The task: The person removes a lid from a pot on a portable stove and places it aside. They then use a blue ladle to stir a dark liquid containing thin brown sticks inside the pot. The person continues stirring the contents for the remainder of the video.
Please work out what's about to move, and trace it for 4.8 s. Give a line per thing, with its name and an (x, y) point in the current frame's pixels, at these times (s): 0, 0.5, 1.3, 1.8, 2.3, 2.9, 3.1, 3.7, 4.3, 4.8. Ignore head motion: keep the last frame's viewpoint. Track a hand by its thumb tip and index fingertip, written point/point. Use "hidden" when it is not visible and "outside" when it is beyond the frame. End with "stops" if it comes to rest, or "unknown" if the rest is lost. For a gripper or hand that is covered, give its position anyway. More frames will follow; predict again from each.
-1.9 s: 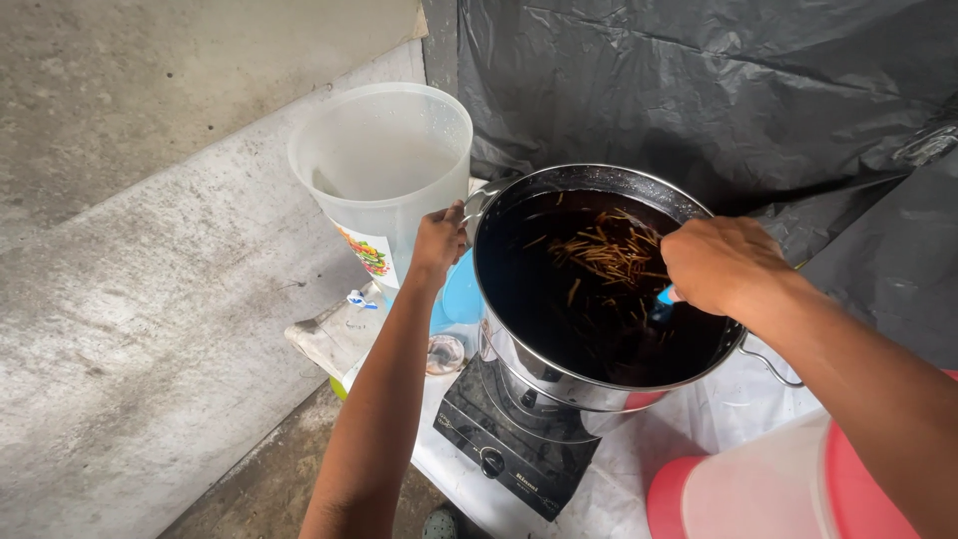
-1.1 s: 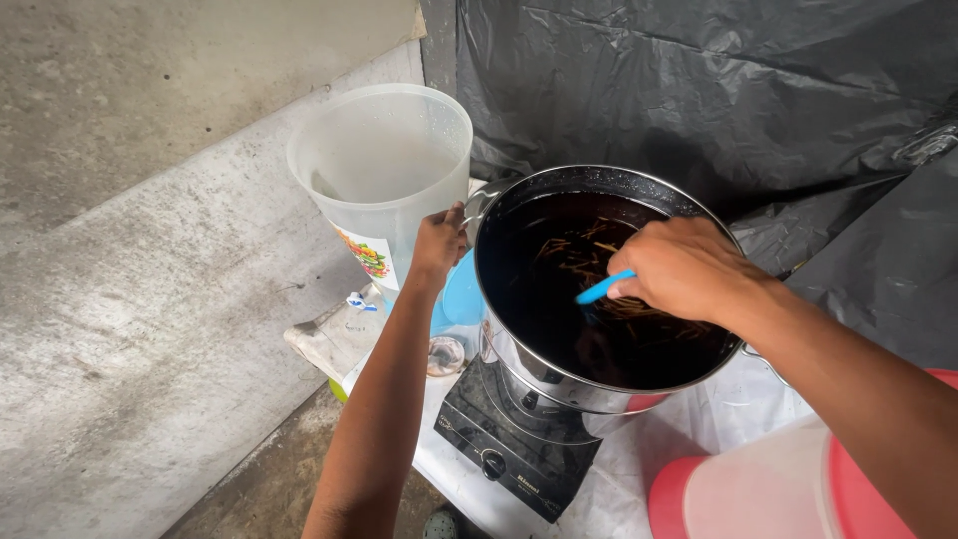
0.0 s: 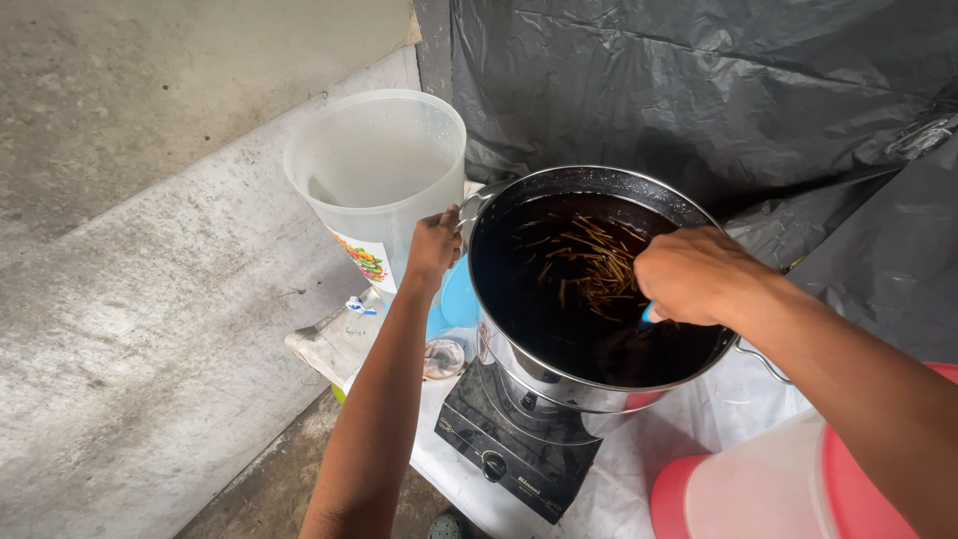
blue ladle: (648, 314) (575, 300) (645, 295) (601, 328) (585, 272) (655, 297) (649, 325) (584, 298) (643, 279) (631, 337)
right hand: (660, 309)/(661, 302) (597, 295)/(626, 306) (648, 283)/(660, 285) (608, 334)/(630, 333) (615, 274)/(636, 282) (657, 296)/(664, 287) (644, 325)/(659, 310) (593, 293)/(617, 306) (658, 278)/(673, 282) (635, 337)/(644, 329)

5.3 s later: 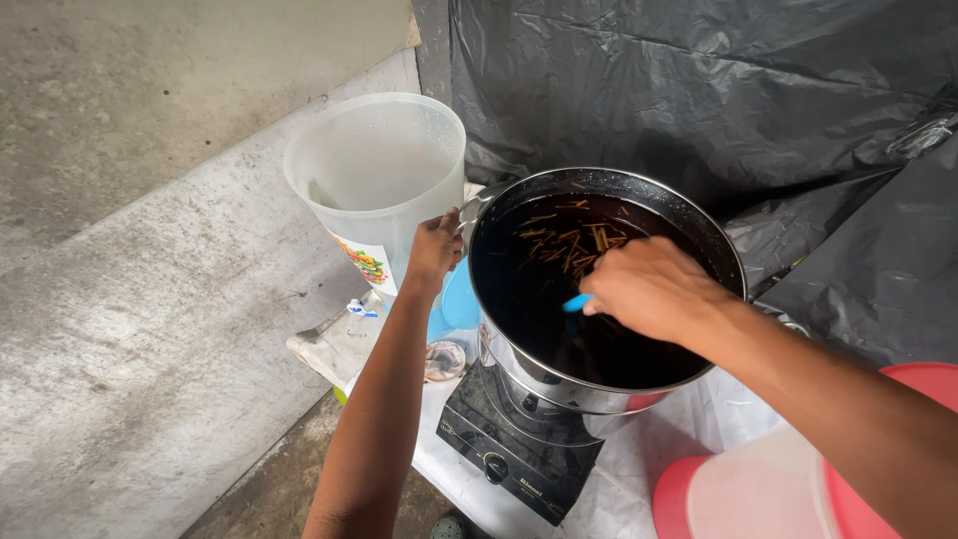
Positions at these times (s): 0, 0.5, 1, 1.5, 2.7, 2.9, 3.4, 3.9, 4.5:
blue ladle: (573, 305) (627, 267) (650, 324) (585, 308) (619, 334) (585, 320) (609, 269) (644, 330) (605, 304)
right hand: (589, 306)/(613, 314) (646, 265)/(662, 269) (652, 319)/(664, 312) (598, 307)/(612, 317) (622, 320)/(646, 332) (594, 319)/(627, 328) (633, 266)/(649, 276) (646, 287)/(655, 303) (629, 286)/(641, 295)

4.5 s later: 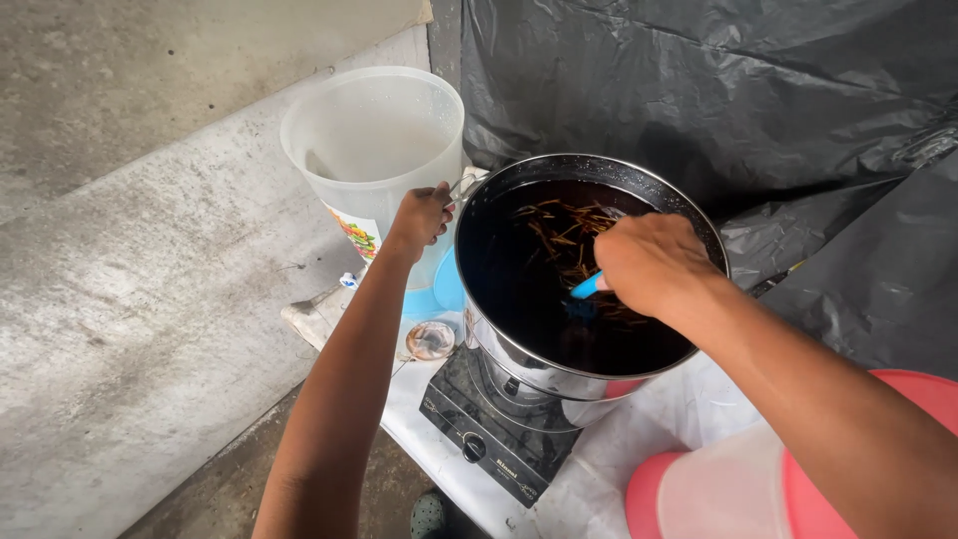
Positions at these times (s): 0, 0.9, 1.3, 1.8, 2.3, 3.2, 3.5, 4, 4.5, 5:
blue ladle: (584, 290) (605, 299) (561, 280) (587, 253) (618, 287) (604, 276) (611, 289) (585, 287) (617, 270) (622, 312)
right hand: (609, 274)/(621, 284) (609, 296)/(625, 290) (585, 270)/(612, 282) (677, 259)/(660, 277) (650, 246)/(647, 278) (635, 268)/(647, 295) (635, 279)/(646, 295) (611, 276)/(624, 285) (654, 256)/(657, 272) (644, 289)/(640, 294)

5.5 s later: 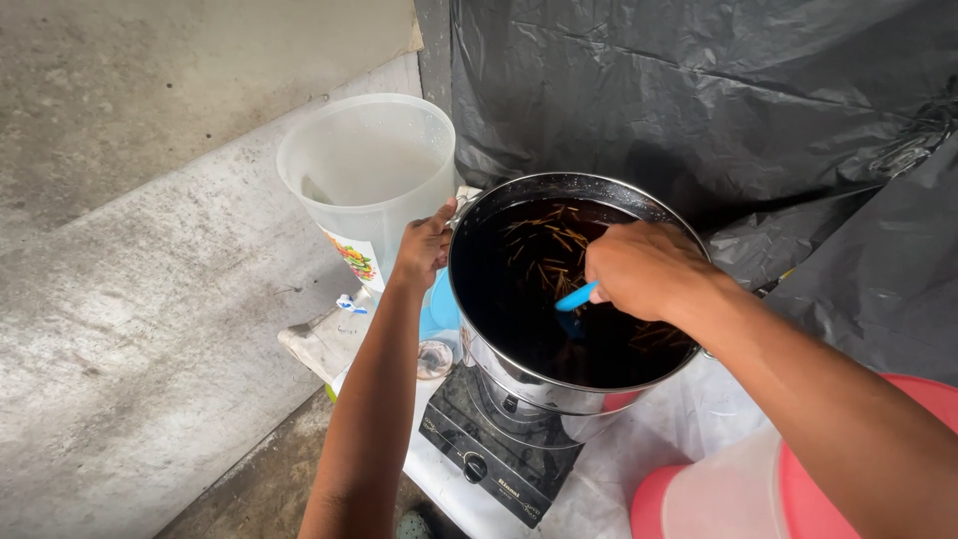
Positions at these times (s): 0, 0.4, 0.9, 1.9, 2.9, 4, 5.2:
blue ladle: (570, 301) (596, 271) (633, 317) (580, 268) (584, 327) (632, 310) (609, 276)
right hand: (594, 294)/(593, 293) (635, 262)/(637, 272) (644, 293)/(649, 300) (619, 263)/(621, 269) (602, 315)/(605, 319) (646, 285)/(654, 302) (648, 269)/(648, 275)

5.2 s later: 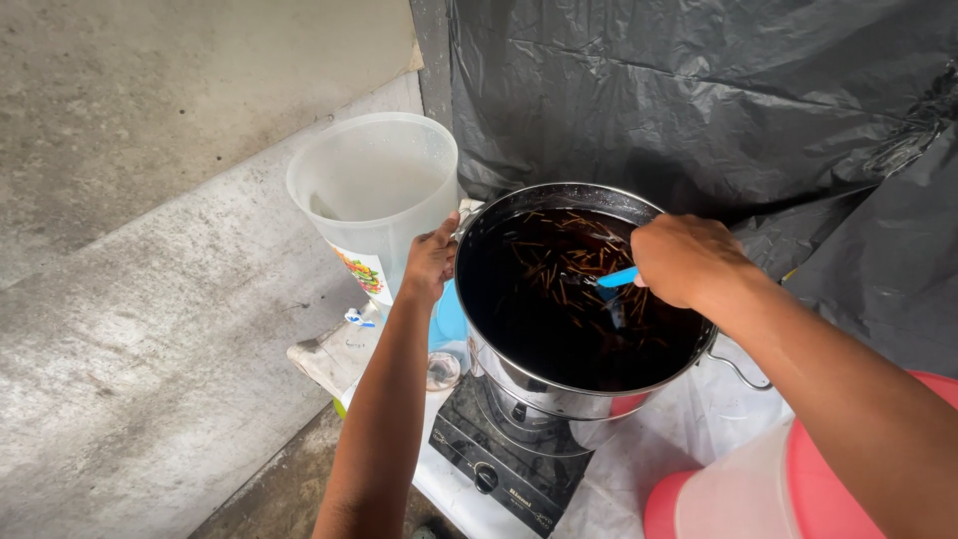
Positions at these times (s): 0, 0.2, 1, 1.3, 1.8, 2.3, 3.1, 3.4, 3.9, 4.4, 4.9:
blue ladle: (612, 280) (633, 295) (569, 316) (576, 277) (643, 306) (588, 341) (597, 278) (622, 302) (596, 339) (576, 294) (619, 287)
right hand: (650, 271)/(651, 277) (651, 283)/(659, 293) (588, 312)/(595, 313) (616, 270)/(621, 268) (667, 290)/(673, 299) (604, 330)/(610, 336) (625, 266)/(637, 283) (633, 280)/(646, 291) (600, 323)/(630, 325) (607, 274)/(641, 282) (636, 262)/(652, 285)

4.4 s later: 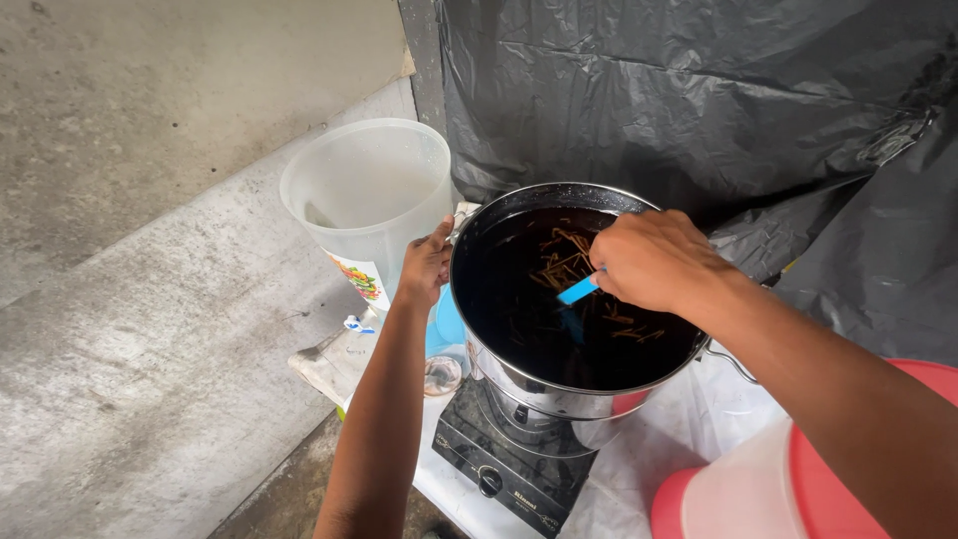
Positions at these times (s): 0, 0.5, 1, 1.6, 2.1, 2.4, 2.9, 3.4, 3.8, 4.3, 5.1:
blue ladle: (572, 293) (616, 285) (599, 332) (575, 270) (619, 286) (619, 311) (566, 304) (601, 267) (634, 310) (575, 328) (619, 274)
right hand: (603, 272)/(637, 279) (632, 260)/(649, 282) (605, 316)/(620, 322) (605, 261)/(621, 266) (628, 263)/(645, 277) (626, 296)/(641, 294) (585, 296)/(595, 295) (629, 255)/(647, 261) (641, 292)/(651, 292) (579, 321)/(585, 317) (643, 258)/(655, 262)

